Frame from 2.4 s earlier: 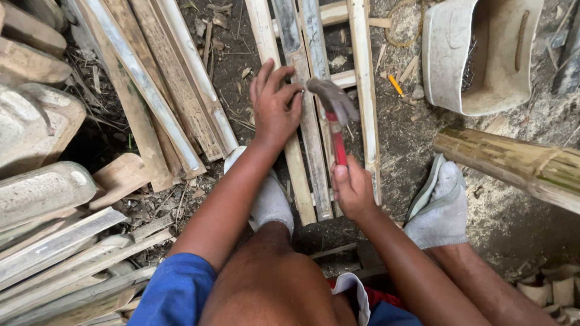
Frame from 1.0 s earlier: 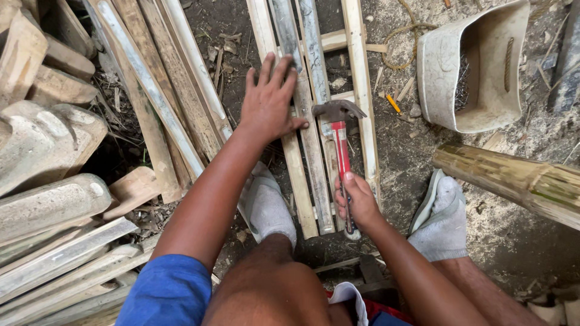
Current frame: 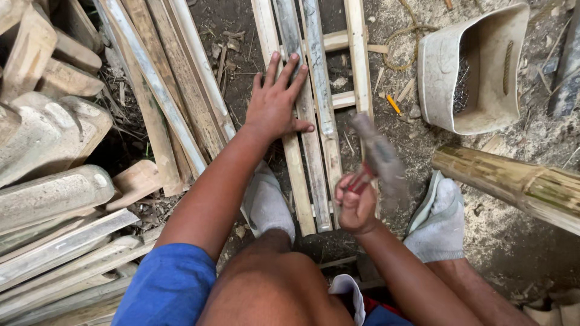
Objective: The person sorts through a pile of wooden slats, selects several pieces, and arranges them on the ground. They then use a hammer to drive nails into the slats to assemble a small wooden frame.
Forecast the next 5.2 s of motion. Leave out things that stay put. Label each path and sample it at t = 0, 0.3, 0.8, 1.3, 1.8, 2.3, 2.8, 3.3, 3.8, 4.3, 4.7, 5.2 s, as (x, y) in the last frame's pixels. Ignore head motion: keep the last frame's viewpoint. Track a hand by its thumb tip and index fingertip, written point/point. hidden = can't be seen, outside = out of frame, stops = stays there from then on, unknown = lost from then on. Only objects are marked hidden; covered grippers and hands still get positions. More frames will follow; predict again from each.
claw hammer with red and blue handle: (362, 177) (357, 168) (333, 158) (360, 163) (360, 163) (360, 163) (359, 170) (357, 176) (364, 155) (326, 123) (329, 123) (340, 135)
slatted bamboo frame: (319, 100) (319, 100) (319, 100) (306, 105) (306, 118) stops
left hand: (310, 136)/(304, 66) (311, 134)/(304, 66) (302, 131)/(304, 66) (265, 95)/(249, 71) (267, 79)/(235, 58) (303, 82)/(282, 27) (332, 141)/(333, 125) (288, 117)/(292, 110) (291, 82)/(292, 79) (294, 80)/(297, 79) (291, 86)/(295, 84) (293, 101)/(291, 39)
right hand: (344, 180)/(335, 179) (340, 175)/(336, 172) (335, 169)/(340, 172) (395, 146)/(406, 135) (438, 104)/(437, 88) (453, 88)/(454, 80) (330, 129)/(330, 123) (351, 186)/(374, 174) (356, 168)/(368, 165) (325, 137)/(331, 143) (326, 134)/(335, 139) (335, 142)/(342, 144)

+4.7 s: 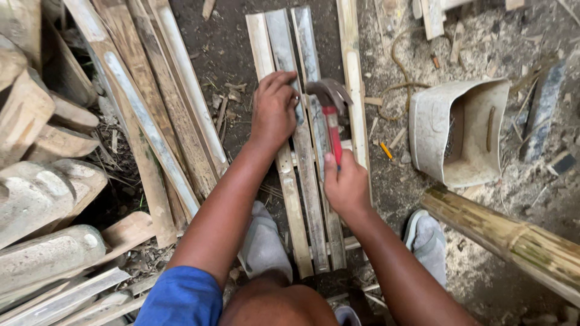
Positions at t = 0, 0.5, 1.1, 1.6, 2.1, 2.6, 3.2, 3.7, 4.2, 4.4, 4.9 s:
claw hammer with red and blue handle: (336, 147) (342, 158) (321, 144) (341, 173) (397, 213) (350, 189) (336, 223) (329, 163) (328, 210) (332, 180) (456, 188)
bamboo slat with bluish-white inner face: (143, 118) (143, 118) (143, 118) (143, 118) (143, 118) (143, 118) (143, 118) (143, 118) (143, 118) (143, 118) (115, 110)
left hand: (290, 99)/(294, 98) (292, 116)/(293, 48) (289, 126)/(289, 40) (292, 113)/(292, 29) (299, 96)/(295, 18) (294, 111)/(311, 36) (281, 89)/(310, 38) (280, 83)/(308, 39) (264, 78)/(297, 35) (265, 82)/(291, 38) (188, 152)/(174, 130)
right hand: (329, 156)/(336, 161) (336, 163)/(341, 164) (323, 149)/(329, 153) (338, 170)/(342, 174) (378, 188)/(379, 191) (348, 169)/(351, 167) (343, 166)/(343, 161) (332, 147)/(341, 151) (321, 147)/(330, 139) (325, 137)/(335, 139) (402, 128)/(420, 119)

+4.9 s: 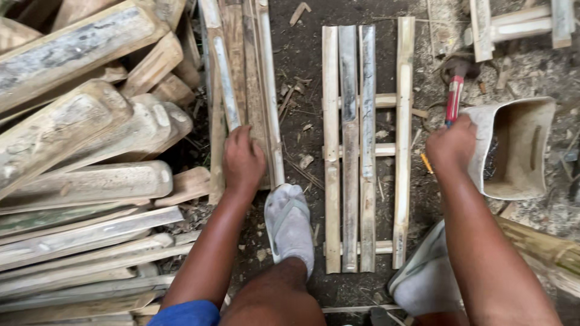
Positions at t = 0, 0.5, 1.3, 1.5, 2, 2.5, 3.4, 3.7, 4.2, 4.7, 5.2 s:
claw hammer with red and blue handle: (452, 109) (468, 172) stops
slatted bamboo frame: (364, 149) (370, 170) (345, 170) (361, 175) (338, 167) (338, 167) (338, 167) (338, 167) (338, 167) (325, 172) (330, 162)
bamboo slat with bluish-white inner face: (224, 77) (222, 102) (246, 156) (274, 157) (274, 157) (274, 157) (274, 157) (274, 157) (250, 140) (227, 138) (225, 139)
pale bamboo slat with dark blue-stained end: hidden hidden (217, 109) (237, 109) (234, 104) (182, 114) (352, 161) (335, 191) (342, 143) (328, 141) (339, 141)
left hand: (255, 143)/(247, 126) (240, 155)/(235, 145) (265, 162)/(251, 149) (270, 156)/(259, 139) (238, 157)/(236, 139) (204, 170)/(196, 153) (257, 171)/(256, 162) (275, 169)/(274, 157) (291, 197)/(285, 190) (256, 172)/(240, 169) (212, 180)/(205, 173)
right hand: (441, 126)/(460, 117) (409, 208)/(428, 202) (342, 216)/(346, 202) (339, 229)/(343, 216) (330, 224)/(332, 207) (295, 219)/(293, 201) (436, 184)/(465, 144) (427, 223)/(445, 204) (365, 230)/(381, 214) (371, 216)/(382, 203) (379, 199)/(376, 206)

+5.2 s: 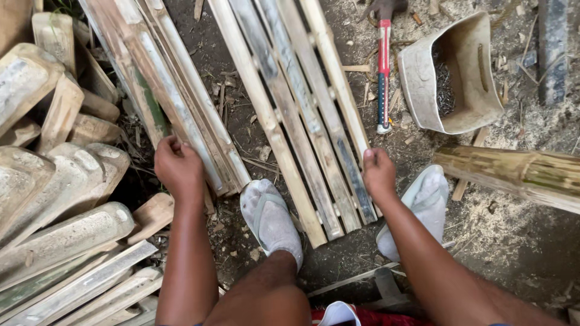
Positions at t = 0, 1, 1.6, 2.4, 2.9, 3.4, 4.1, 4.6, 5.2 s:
claw hammer with red and blue handle: (383, 63) (383, 63) (383, 63) (383, 63) (383, 63) (410, 102) (379, 225) (370, 237) (372, 237)
slatted bamboo frame: (302, 110) (283, 65) (268, 76) (294, 116) stops
pale bamboo slat with dark blue-stained end: (319, 91) (298, 59) (280, 58) (313, 108) stops
left hand: (184, 146)/(175, 139) (259, 113)/(255, 113) (240, 125)/(230, 117) (299, 163)/(301, 155) (351, 176)/(358, 171) (312, 157)/(311, 150) (323, 155)/(324, 151) stops
right hand: (367, 151)/(365, 158) (345, 86)/(345, 80) (446, 98)/(443, 88) (460, 103)/(459, 105) (370, 170)/(372, 166) (397, 105)/(413, 97) (365, 211)/(363, 220) (357, 222)/(363, 232) (371, 219)/(356, 221)

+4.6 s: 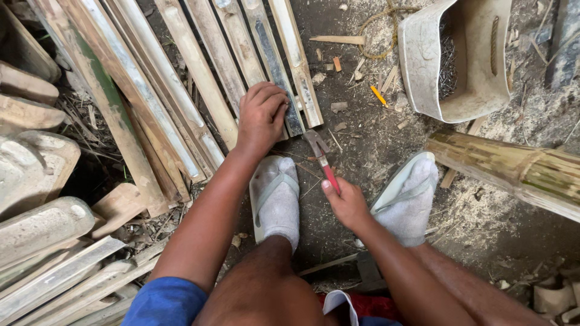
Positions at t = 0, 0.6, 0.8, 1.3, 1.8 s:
claw hammer with red and blue handle: (333, 181) (332, 165) (319, 157) (335, 163) (302, 177)
left hand: (284, 106)/(284, 102) (288, 107)/(289, 102) (289, 108)/(290, 101) (285, 108)/(288, 102) (276, 69)/(258, 26)
right hand: (324, 181)/(331, 193) (337, 173)/(323, 178) (320, 162)/(312, 172) (333, 168)/(324, 183) (297, 188)/(306, 183)

